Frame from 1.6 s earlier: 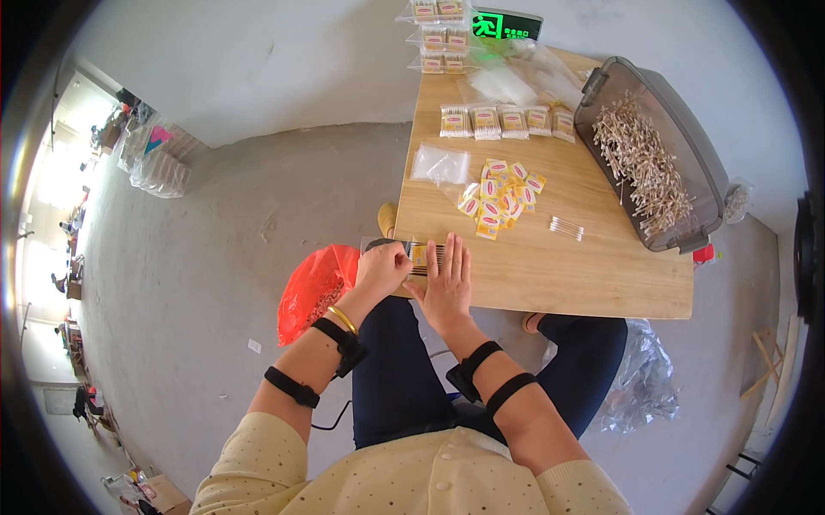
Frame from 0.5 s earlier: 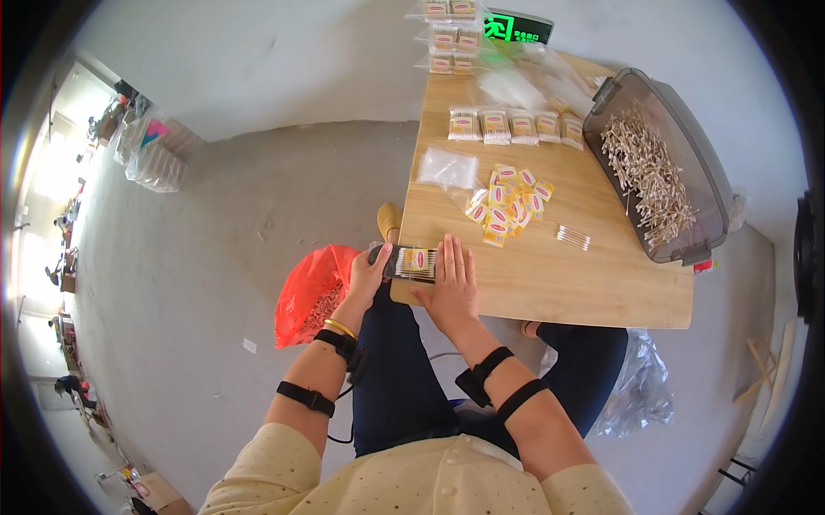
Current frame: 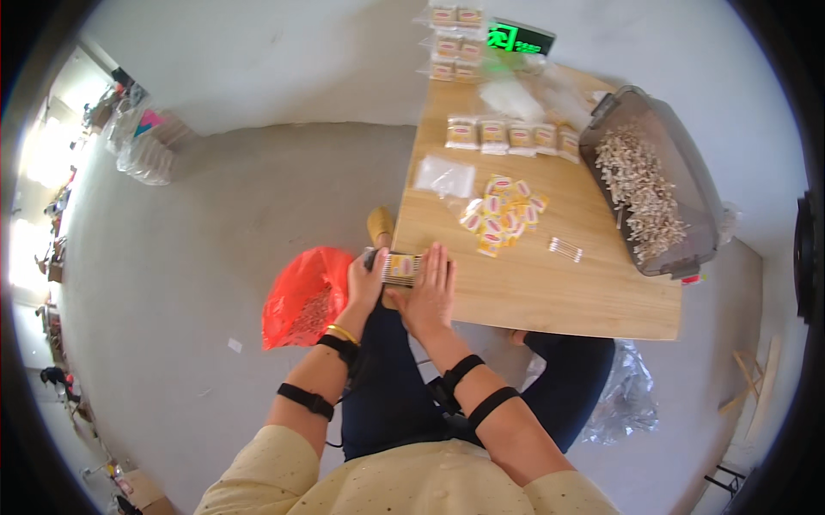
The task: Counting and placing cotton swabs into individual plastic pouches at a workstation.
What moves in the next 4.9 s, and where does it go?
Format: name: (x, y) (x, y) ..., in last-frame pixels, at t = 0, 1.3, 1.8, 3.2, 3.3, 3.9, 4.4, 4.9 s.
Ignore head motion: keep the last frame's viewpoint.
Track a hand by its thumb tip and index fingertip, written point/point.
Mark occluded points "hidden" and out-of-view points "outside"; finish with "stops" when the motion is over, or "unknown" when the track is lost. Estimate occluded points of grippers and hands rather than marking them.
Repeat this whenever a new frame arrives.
row of cotton swabs: (565, 250) (565, 250) (565, 250) (566, 265) (568, 266) (565, 278) stops
small bunch of cotton swabs: hidden (611, 189) (571, 230) hidden hidden hidden hidden hidden
single wooden cotton swab: hidden hidden hidden (578, 226) (575, 228) (562, 246) (563, 260) hidden
left hand: (384, 249)/(384, 261) (564, 287)/(567, 249) (559, 308)/(563, 269) (569, 278)/(565, 237) (570, 276)/(566, 235) (555, 305)/(558, 260) (557, 303)/(559, 257) (560, 299)/(557, 253)
right hand: (391, 288)/(430, 250) (603, 194)/(611, 190) (572, 238)/(579, 238) (587, 232)/(589, 233) (585, 233)/(587, 233) (571, 252)/(573, 252) (573, 258)/(571, 256) (597, 203)/(599, 181)

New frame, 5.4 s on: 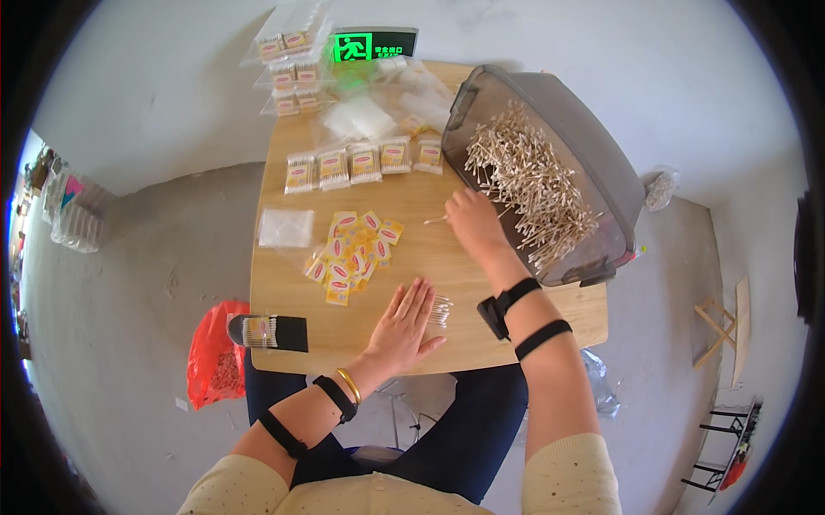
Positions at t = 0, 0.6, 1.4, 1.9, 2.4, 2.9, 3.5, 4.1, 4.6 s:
single wooden cotton swab: (440, 220) (453, 276) hidden hidden hidden hidden hidden hidden hidden
left hand: (443, 339)/(429, 289) (444, 318)/(432, 269) (438, 319)/(429, 272) (433, 323)/(420, 273) (433, 326)/(424, 278) (432, 338)/(432, 290) (429, 310)/(407, 262) (394, 344)/(393, 318) (395, 345)/(395, 320)
right hand: (451, 220)/(451, 215) (468, 285)/(469, 267) (459, 279)/(453, 265) (449, 275)/(442, 259) (462, 290)/(453, 272) (465, 306)/(462, 287) (452, 294)/(448, 273) (427, 332)/(428, 323) (424, 328)/(426, 318)

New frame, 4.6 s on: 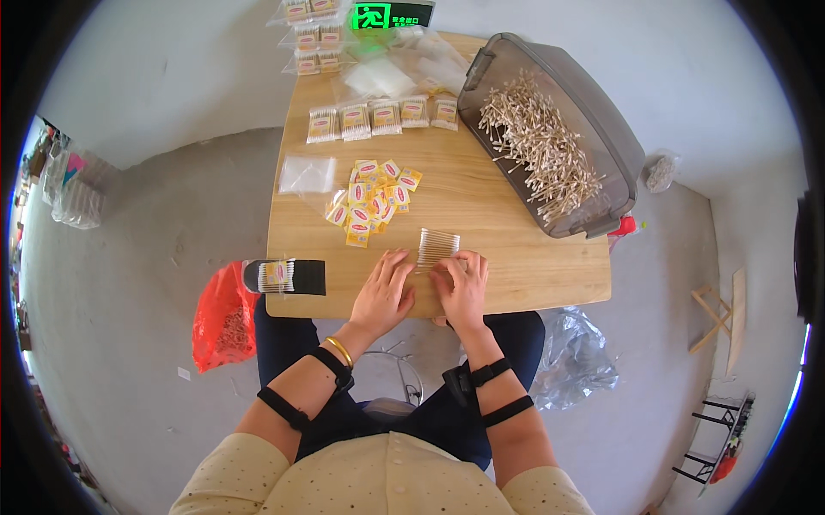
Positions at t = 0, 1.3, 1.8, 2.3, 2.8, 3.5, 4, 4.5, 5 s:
left hand: (410, 291)/(411, 266) (409, 292)/(420, 282) (409, 292)/(418, 282) (407, 291)/(417, 281) (408, 290)/(412, 274) (419, 293)/(423, 258) (425, 296)/(426, 256) (425, 296)/(425, 256) (415, 298)/(419, 267)
right hand: (438, 275)/(441, 265) (455, 269)/(449, 247) (447, 271)/(449, 246) (444, 275)/(450, 248) (442, 290)/(439, 273) (447, 279)/(446, 264) (453, 282)/(454, 263) (451, 289)/(457, 263) (448, 284)/(449, 271)

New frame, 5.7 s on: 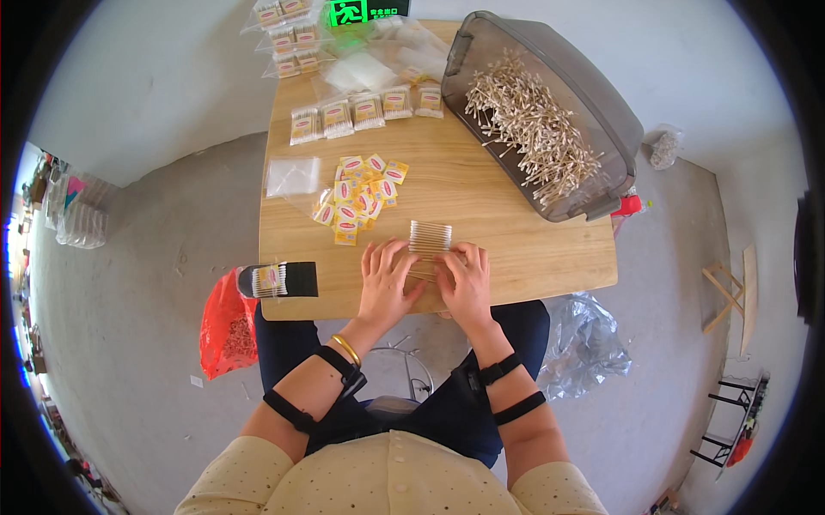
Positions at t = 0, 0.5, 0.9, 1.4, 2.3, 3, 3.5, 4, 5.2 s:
row of cotton swabs: (429, 247) (429, 248) (429, 248) (428, 249) (428, 251) (432, 262) (425, 260) (421, 259) (330, 275)
left hand: (421, 283)/(418, 258) (421, 282)/(417, 258) (421, 283)/(419, 258) (422, 283)/(417, 257) (421, 282)/(416, 256) (429, 282)/(418, 243) (414, 272)/(400, 232) (428, 288)/(403, 236) (242, 271)/(230, 261)
right hand: (443, 272)/(442, 259) (443, 264)/(442, 254) (442, 259)/(439, 247) (442, 253)/(438, 242) (444, 243)/(439, 236) (456, 254)/(452, 231) (421, 278)/(433, 237) (415, 286)/(442, 242) (325, 299)/(336, 253)

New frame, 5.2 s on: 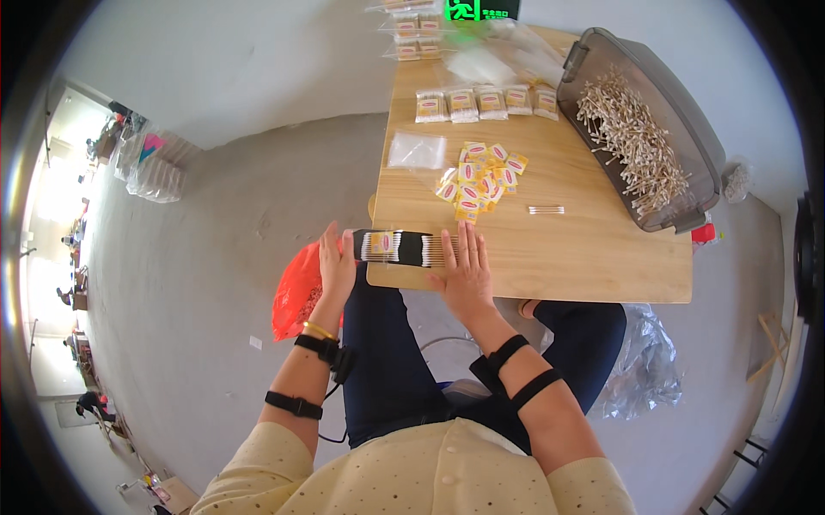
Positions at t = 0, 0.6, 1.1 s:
left hand: (350, 234)/(336, 223) (382, 234)/(384, 226) (370, 218)/(363, 240)

